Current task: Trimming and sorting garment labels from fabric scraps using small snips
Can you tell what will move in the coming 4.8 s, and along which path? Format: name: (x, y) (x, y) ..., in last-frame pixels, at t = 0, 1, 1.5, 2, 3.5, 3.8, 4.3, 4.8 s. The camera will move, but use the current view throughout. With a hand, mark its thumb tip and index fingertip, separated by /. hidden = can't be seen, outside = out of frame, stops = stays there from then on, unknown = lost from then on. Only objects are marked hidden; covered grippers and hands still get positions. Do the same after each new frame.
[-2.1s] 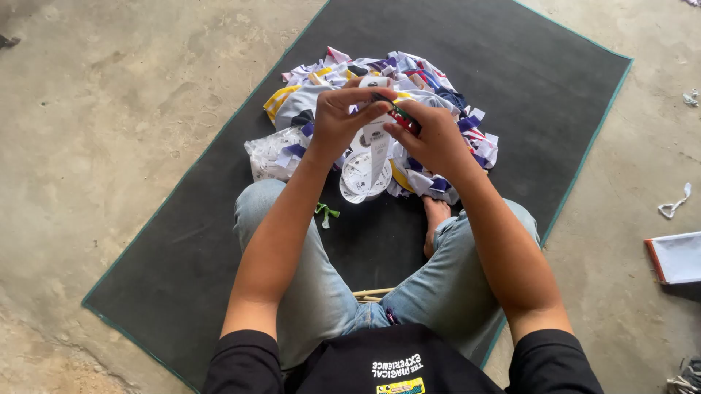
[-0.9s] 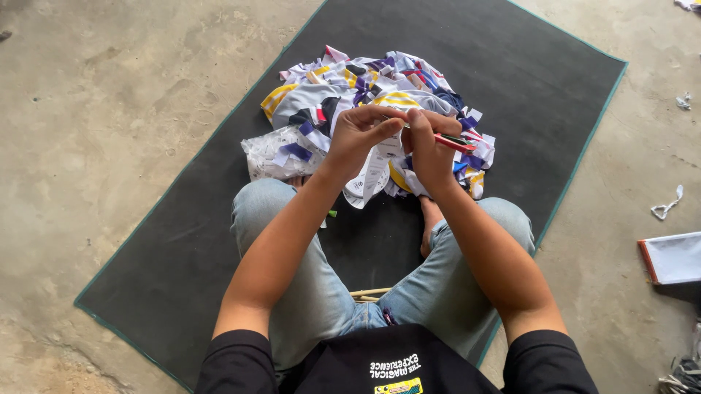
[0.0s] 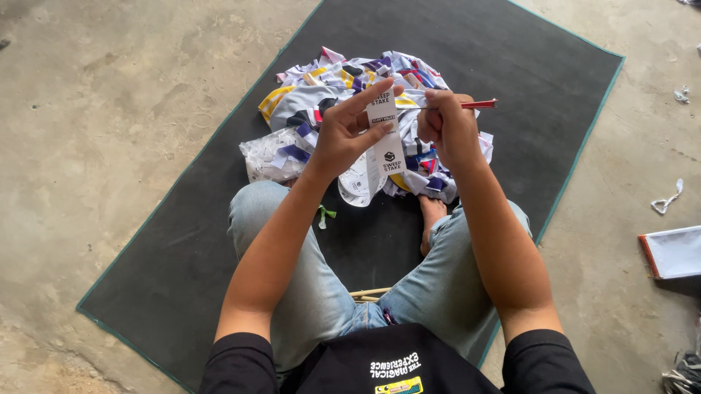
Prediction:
red and green thread snips: (455, 105) (447, 112) (448, 112) (448, 112) (446, 112) stops
left hand: (391, 128)/(390, 77) (399, 138)/(399, 86) (400, 137)/(401, 84) (399, 138)/(400, 85) (398, 138)/(399, 86) (397, 139)/(398, 86) (398, 140)/(400, 87) (400, 142)/(403, 90)
right hand: (431, 92)/(442, 124) (411, 103)/(417, 130) (412, 101)/(420, 130) (411, 100)/(414, 128) (409, 100)/(414, 129) (410, 100)/(412, 128) (409, 101)/(410, 129) (406, 104)/(400, 124)

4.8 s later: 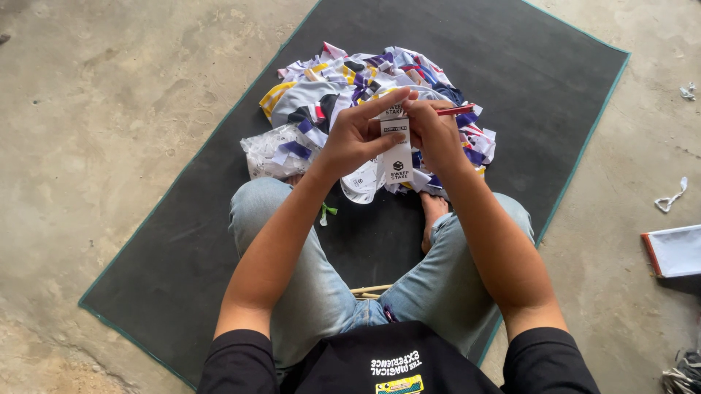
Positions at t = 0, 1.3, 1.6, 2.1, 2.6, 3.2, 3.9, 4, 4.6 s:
red and green thread snips: (445, 112) (441, 112) (445, 111) (459, 106) (465, 109) (463, 112) (424, 186) (416, 189) (394, 195)
white printed label strip: (394, 126) (394, 126) (393, 124) (388, 116) (365, 111) (347, 149) (295, 178) (293, 179) (302, 174)
cut white label piece: hidden hidden hidden hidden (383, 130) (386, 129) (413, 196) (394, 191) hidden
left hand: (402, 140)/(405, 88) (401, 138)/(403, 84) (401, 137)/(400, 81) (401, 133)/(402, 82) (390, 122)/(378, 76) (361, 113)/(358, 79) (280, 145)/(291, 135) (279, 152)/(291, 143) (294, 173)/(307, 171)
right hand: (408, 102)/(402, 121) (410, 107)/(395, 114) (409, 100)/(412, 122) (448, 93)/(439, 118) (445, 116)/(398, 89) (443, 115)/(399, 115) (413, 187)/(396, 179) (405, 190)/(391, 183) (392, 183)/(377, 178)

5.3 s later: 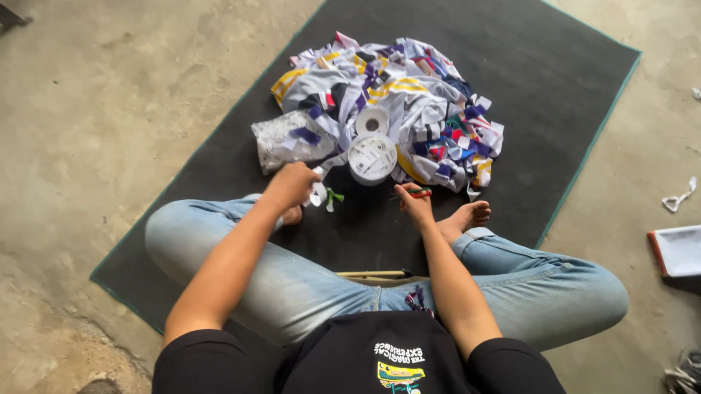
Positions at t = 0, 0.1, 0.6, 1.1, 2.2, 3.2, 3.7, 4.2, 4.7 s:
red and green thread snips: (414, 194) (411, 196) (422, 136) (439, 139) (423, 156) (424, 139) (426, 148) (421, 152) (421, 155)
white printed label strip: (320, 184) (332, 174) (372, 155) (387, 151) (396, 150) (393, 154) (399, 153) (397, 156) (396, 158)
left hand: (310, 186)/(321, 185) (330, 187)/(339, 188) (362, 157)/(371, 126) (383, 148)/(390, 113) (402, 147)/(399, 116) (397, 165)/(395, 117) (404, 168)/(403, 123) (397, 159)/(401, 127) (396, 158)/(402, 129)
right hand: (395, 186)/(397, 189) (392, 187)/(394, 190) (411, 127)/(401, 117) (417, 135)/(421, 126) (407, 155)/(406, 153) (417, 155)/(416, 142) (403, 160)/(406, 154) (402, 164)/(405, 162) (401, 162)/(406, 163)

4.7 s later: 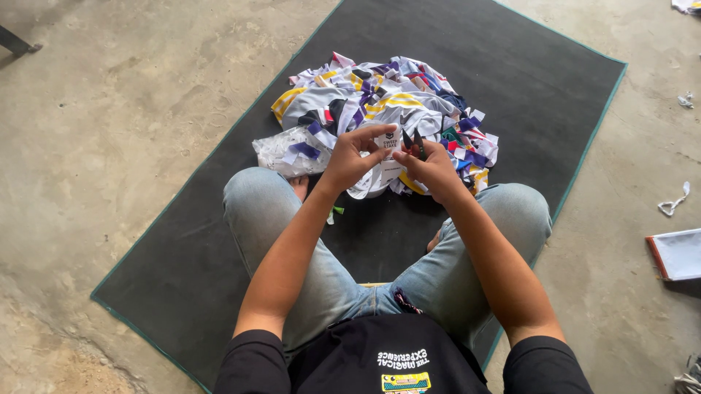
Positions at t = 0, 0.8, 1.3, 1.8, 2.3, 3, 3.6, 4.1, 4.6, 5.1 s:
red and green thread snips: (414, 147) (407, 145) (406, 144) (412, 141) (417, 139) (416, 141) (415, 141) (403, 158) (410, 153) (501, 122)
white printed label strip: (389, 150) (386, 161) (386, 161) (391, 164) (395, 169) (395, 172) (391, 163) (368, 142) (385, 155) (347, 110)
left hand: (389, 151)/(395, 121) (397, 155)/(400, 133) (389, 154)/(396, 130) (390, 156)/(399, 128) (394, 162)/(404, 131) (391, 161)/(403, 130) (383, 148)/(392, 119) (352, 116)/(340, 88) (376, 130)/(386, 112) (225, 102)/(216, 79)
right hand: (394, 155)/(399, 156) (398, 152)/(403, 156) (399, 153)/(403, 157) (398, 156)/(401, 158) (399, 155)/(402, 155) (398, 156)/(402, 156) (398, 157)/(401, 157) (388, 171)/(395, 175) (394, 168)/(399, 170) (448, 156)/(476, 139)

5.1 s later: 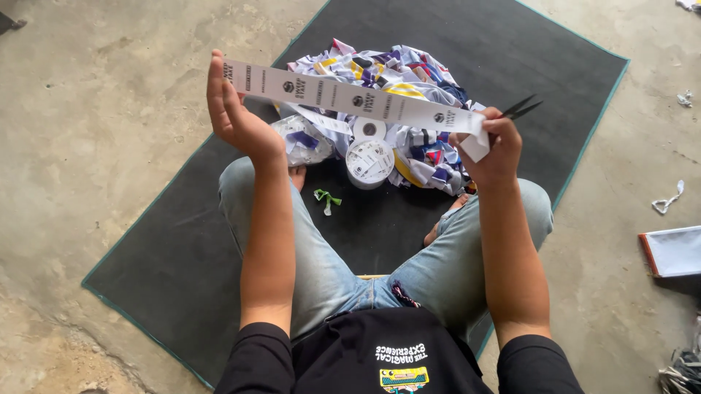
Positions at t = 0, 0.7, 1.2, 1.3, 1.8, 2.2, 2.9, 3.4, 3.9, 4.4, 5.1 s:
red and green thread snips: (508, 115) (439, 125) (436, 125) (435, 125) (414, 146) (453, 125) (437, 124) (425, 133) (424, 133) (427, 134) (421, 141)
white printed label strip: (350, 98) (404, 175) (410, 176) (409, 175) (382, 133) (346, 95) (400, 185) (396, 181) (386, 186) (391, 184) (394, 138)
left hand: (223, 87)/(214, 61) (398, 162)/(393, 106) (407, 163)/(413, 119) (407, 166)/(413, 122) (356, 107)/(370, 87) (269, 83)/(274, 65) (405, 154)/(411, 126) (409, 147)/(416, 118) (406, 151)/(416, 125) (406, 151)/(416, 128) (394, 119)/(397, 101)
right hand: (452, 149)/(481, 133) (416, 136)/(420, 135) (413, 139)/(415, 136) (413, 141)/(415, 138) (399, 163)/(404, 166) (433, 132)/(440, 138) (415, 135)/(418, 140) (407, 147)/(416, 157) (407, 147)/(417, 158) (409, 148)/(416, 155) (402, 155)/(410, 163)

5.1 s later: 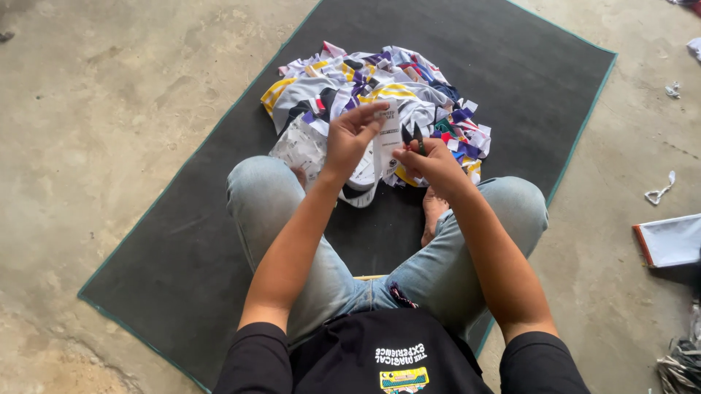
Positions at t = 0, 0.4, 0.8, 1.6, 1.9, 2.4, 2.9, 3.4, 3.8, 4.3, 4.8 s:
red and green thread snips: (414, 141) (409, 161) (418, 137) (406, 141) (412, 129) (418, 127) (434, 145) (426, 153) (427, 154) (422, 160) (420, 152)
white printed label strip: (387, 139) (366, 134) (382, 181) (374, 133) (373, 122) (392, 145) (393, 168) (388, 201) (384, 189) (383, 197) (378, 187)
left hand: (386, 120)/(388, 102) (346, 97)/(328, 76) (397, 152)/(401, 126) (368, 118)/(364, 93) (374, 124)/(368, 89) (389, 138)/(397, 115) (419, 156)/(418, 152) (417, 157)/(411, 153) (415, 151)/(402, 165) (411, 149)/(405, 166) (397, 136)/(402, 154)
right hand: (395, 155)/(403, 163) (392, 169)/(398, 177) (402, 152)/(406, 158) (393, 154)/(396, 154) (406, 148)/(405, 137) (410, 141)/(410, 135) (435, 123)/(400, 118) (429, 125)/(388, 121) (432, 119)/(391, 116) (423, 129)/(378, 133) (409, 135)/(395, 148)

